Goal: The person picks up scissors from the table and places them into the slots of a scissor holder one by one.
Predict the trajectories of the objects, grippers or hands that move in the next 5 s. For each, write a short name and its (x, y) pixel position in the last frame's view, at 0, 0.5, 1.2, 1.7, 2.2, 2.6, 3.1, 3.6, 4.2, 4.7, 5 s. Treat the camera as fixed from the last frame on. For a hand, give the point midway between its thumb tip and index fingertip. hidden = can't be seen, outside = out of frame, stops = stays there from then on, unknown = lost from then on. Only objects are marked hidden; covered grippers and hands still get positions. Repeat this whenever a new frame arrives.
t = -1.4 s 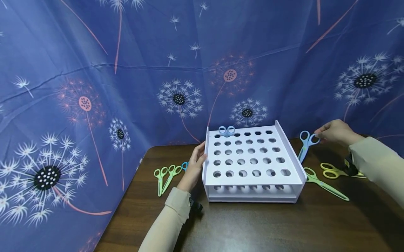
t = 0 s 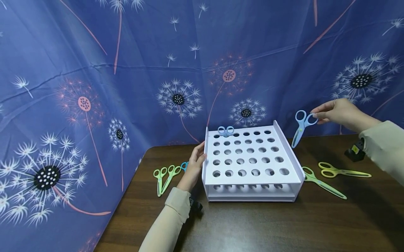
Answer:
light blue scissors: (302, 126) (303, 118) (300, 112) (294, 108) (289, 105) (284, 107) (276, 108) (270, 111) (266, 113) (265, 115) (264, 116)
right hand: (318, 114) (318, 107) (316, 99) (311, 93) (307, 91) (302, 91) (292, 95) (285, 98) (280, 101) (278, 103) (277, 104)

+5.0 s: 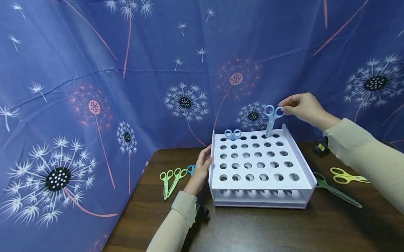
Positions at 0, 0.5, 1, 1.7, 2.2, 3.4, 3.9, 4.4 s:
light blue scissors: (272, 119) (270, 123) (267, 127) (266, 131) (265, 133) stops
right hand: (286, 107) (283, 112) (280, 116) (277, 122) (276, 126) (275, 129) (276, 127) (279, 127)

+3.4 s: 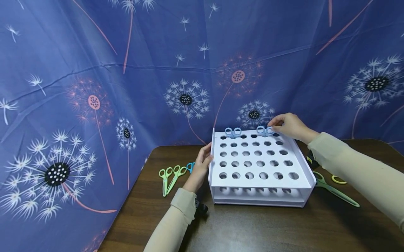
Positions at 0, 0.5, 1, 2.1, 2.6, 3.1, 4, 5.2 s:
right hand: (275, 128) (277, 126) (280, 126) (300, 127) (315, 137) (324, 142) (333, 152) (343, 163)

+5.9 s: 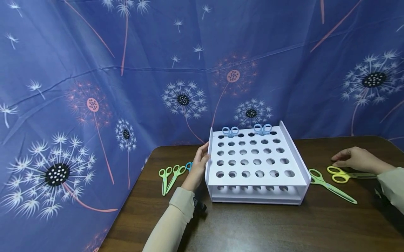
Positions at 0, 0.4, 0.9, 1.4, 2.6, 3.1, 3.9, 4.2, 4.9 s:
yellow scissors: (349, 175) (349, 175) (349, 174) (349, 172) (338, 158) (337, 151) (335, 141) (331, 138) (324, 130)
right hand: (340, 164) (340, 167) (341, 167) (343, 163) (343, 146) (345, 141) (351, 131) (347, 128) (346, 120)

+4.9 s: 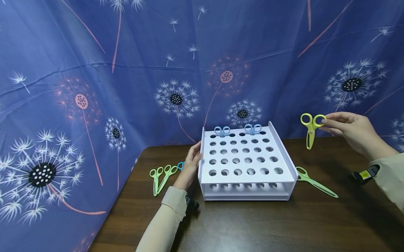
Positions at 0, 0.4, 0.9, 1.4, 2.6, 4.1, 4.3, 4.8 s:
yellow scissors: (311, 129) (304, 128) (299, 123) (293, 122) (266, 121) (243, 131) (242, 133) (238, 139)
right hand: (330, 120) (323, 118) (319, 114) (312, 112) (280, 110) (257, 122) (255, 124) (250, 130)

